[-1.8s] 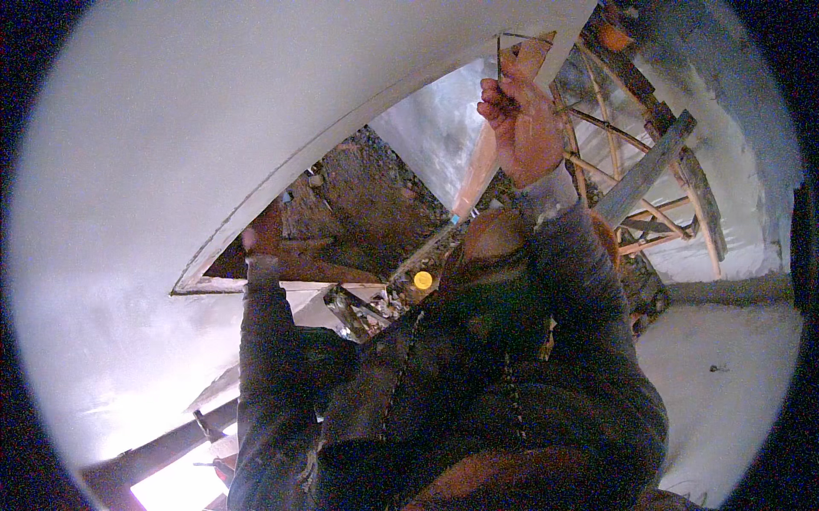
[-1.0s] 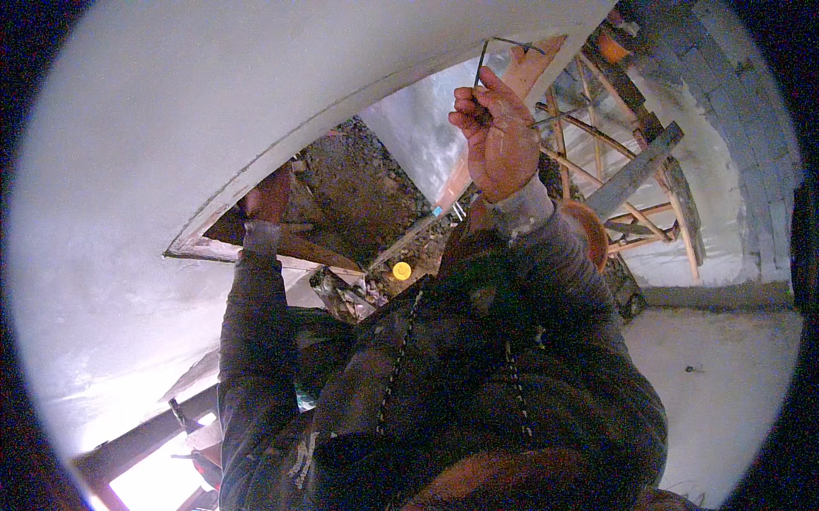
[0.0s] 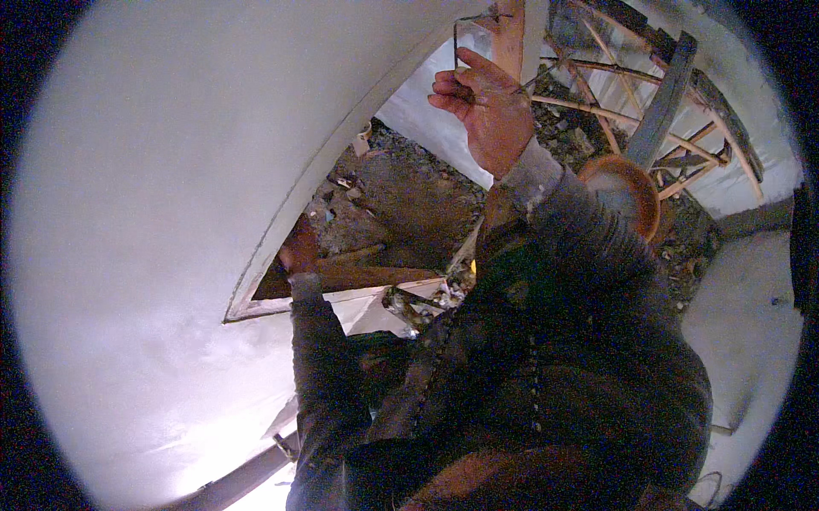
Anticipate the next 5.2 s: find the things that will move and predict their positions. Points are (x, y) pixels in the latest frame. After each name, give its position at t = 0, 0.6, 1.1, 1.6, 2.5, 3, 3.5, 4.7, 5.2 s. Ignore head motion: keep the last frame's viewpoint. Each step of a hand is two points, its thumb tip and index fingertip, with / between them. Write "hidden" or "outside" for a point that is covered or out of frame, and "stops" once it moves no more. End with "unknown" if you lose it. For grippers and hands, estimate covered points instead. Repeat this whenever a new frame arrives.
bent metal rod tool: (457, 64) (453, 61) (443, 71) (427, 87) (423, 148) (645, 209) (637, 212) (584, 45) (619, 92)
left hand: (299, 225)/(289, 208) (298, 224)/(288, 208) (300, 223)/(289, 208) (296, 217)/(295, 200) (308, 225)/(298, 208) (283, 227)/(289, 213) (306, 233)/(301, 217) (282, 246)/(274, 238) (293, 244)/(283, 231)
right hand: (462, 70)/(455, 56) (460, 67)/(451, 53) (452, 75)/(443, 60) (440, 94)/(428, 78) (434, 172)/(426, 141) (638, 205)/(644, 211) (645, 218)/(650, 217) (592, 57)/(585, 48) (612, 92)/(628, 83)

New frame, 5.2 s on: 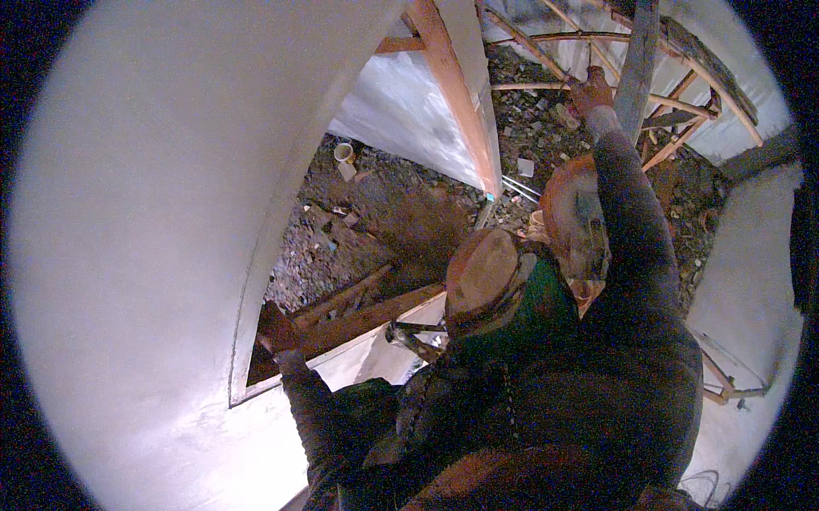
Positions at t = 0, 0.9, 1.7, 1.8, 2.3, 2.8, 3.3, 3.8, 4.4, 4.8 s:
bent metal rod tool: (576, 77) (524, 79) (519, 94) (520, 92) (518, 90) (508, 84) (489, 89) (493, 87) (490, 80) (481, 73)
left hand: (281, 313)/(269, 304) (277, 321)/(265, 311) (276, 320)/(266, 321) (267, 318)/(267, 318) (266, 318)/(264, 321) (270, 319)/(264, 316) (271, 331)/(262, 321) (273, 315)/(268, 313) (271, 322)/(265, 318) (274, 325)/(260, 316)
right hand: (567, 79)/(584, 63) (528, 91)/(521, 70) (530, 93)/(522, 83) (529, 93)/(522, 84) (524, 98)/(524, 92) (503, 89)/(510, 85) (489, 94)/(493, 94) (492, 88)/(498, 86) (489, 81)/(494, 78) (479, 76)/(485, 72)

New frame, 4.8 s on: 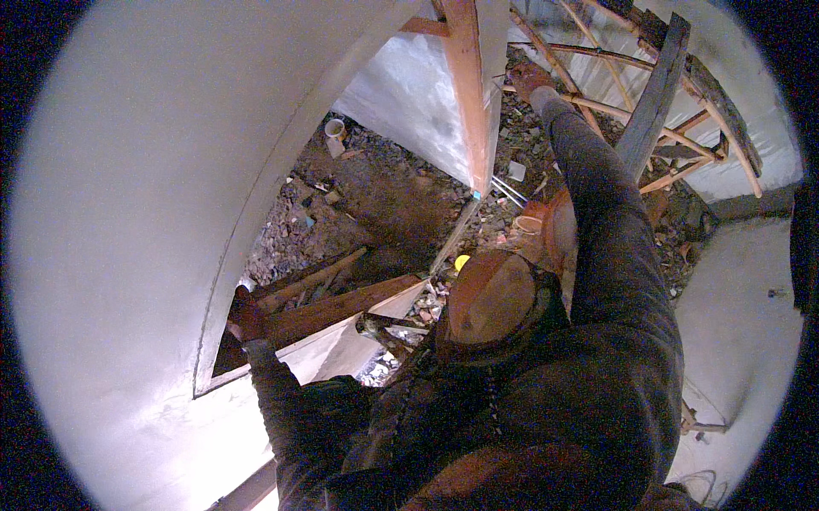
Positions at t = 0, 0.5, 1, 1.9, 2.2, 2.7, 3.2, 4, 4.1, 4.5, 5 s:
bent metal rod tool: (508, 73) (512, 58) (532, 43) (518, 20) (515, 14) (515, 0) outside outside outside outside outside
left hand: (248, 300)/(234, 289) (254, 295)/(240, 284) (265, 281)/(249, 266) (259, 285)/(245, 272) (256, 286)/(242, 272) (255, 284)/(241, 270) (262, 276)/(252, 261) (258, 281)/(247, 267) (253, 289)/(244, 274) (250, 285)/(241, 270) (256, 282)/(244, 268)
right hand: (506, 75)/(513, 73) (508, 62)/(517, 62) (536, 45)/(541, 43) (522, 19)/(528, 25) (519, 14)/(525, 16) (532, 17)/(527, 4) outside outside outside outside outside

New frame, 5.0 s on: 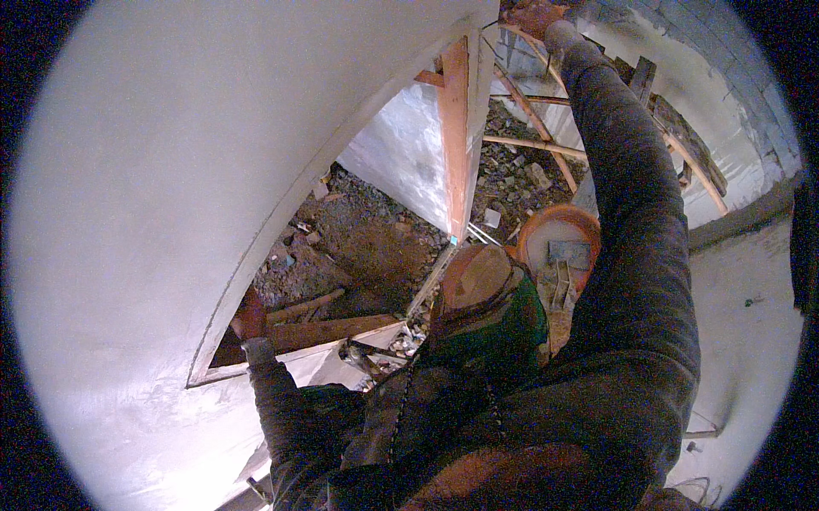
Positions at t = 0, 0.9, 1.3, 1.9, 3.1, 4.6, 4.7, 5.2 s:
bent metal rod tool: (499, 19) (500, 7) (500, 4) outside outside (488, 47) (526, 61) (502, 32)
left hand: (246, 298)/(235, 283) (250, 298)/(239, 281) (251, 297)/(241, 280) (256, 290)/(247, 272) (253, 296)/(243, 284) (232, 312)/(223, 298) (240, 307)/(231, 292) (250, 298)/(241, 286)
right hand: (508, 19)/(510, 14) (522, 17)/(507, 12) (518, 12)/(518, 8) (530, 1)/outside outside (500, 47)/(498, 40) (507, 50)/(505, 42) (511, 40)/(507, 32)

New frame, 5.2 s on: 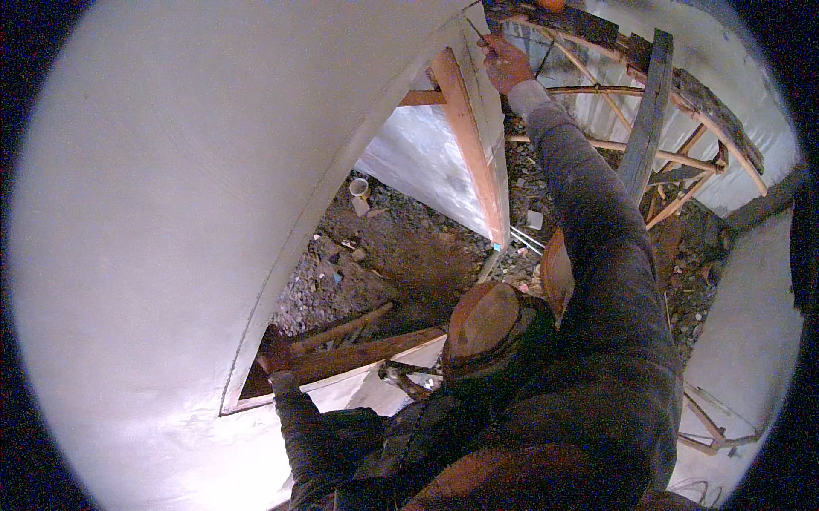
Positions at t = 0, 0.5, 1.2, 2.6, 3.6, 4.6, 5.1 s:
bent metal rod tool: (482, 38) (465, 43) (474, 39) (470, 54) (492, 72) (496, 130) (494, 144)
left hand: (282, 335)/(272, 325) (278, 347)/(267, 336) (275, 345)/(262, 332) (275, 351)/(263, 342) (280, 347)/(265, 336) (272, 355)/(260, 342) (276, 355)/(256, 340)
right hand: (493, 45)/(488, 37) (477, 52)/(467, 46) (480, 53)/(471, 46) (480, 69)/(470, 59) (492, 85)/(485, 76) (497, 143)/(494, 135) (496, 159)/(496, 140)

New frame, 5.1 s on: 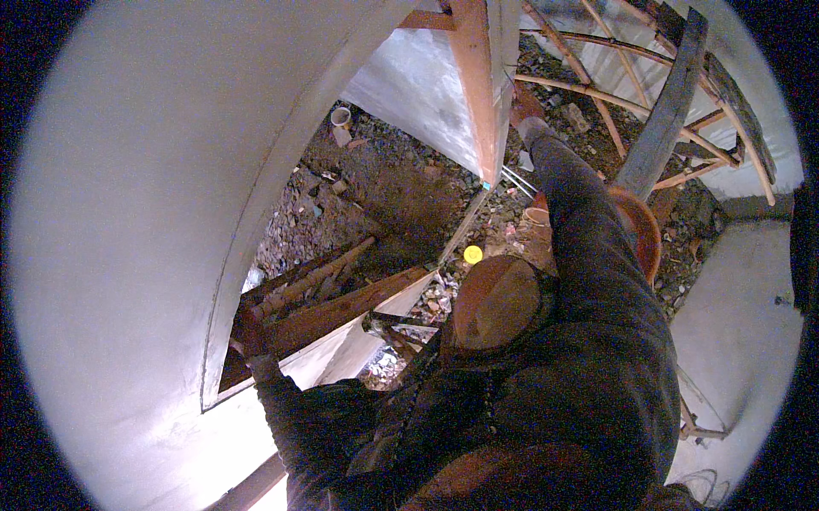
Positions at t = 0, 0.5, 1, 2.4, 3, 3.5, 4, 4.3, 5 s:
bent metal rod tool: (513, 83) (509, 92) (512, 115) hidden (659, 203) (599, 10) outside outside outside
left hand: (257, 311)/(235, 297) (251, 321)/(232, 306) (261, 323)/(237, 308) (260, 285)/(246, 269) (256, 300)/(242, 280) (251, 298)/(242, 284) (251, 303)/(244, 293) (254, 298)/(244, 287) (253, 294)/(240, 282)
right hand: (514, 100)/(515, 79) (502, 110)/(504, 92) (507, 127)/(509, 121) (628, 216)/(636, 216) (649, 213)/(653, 205) (607, 27)/(611, 15) outside outside outside

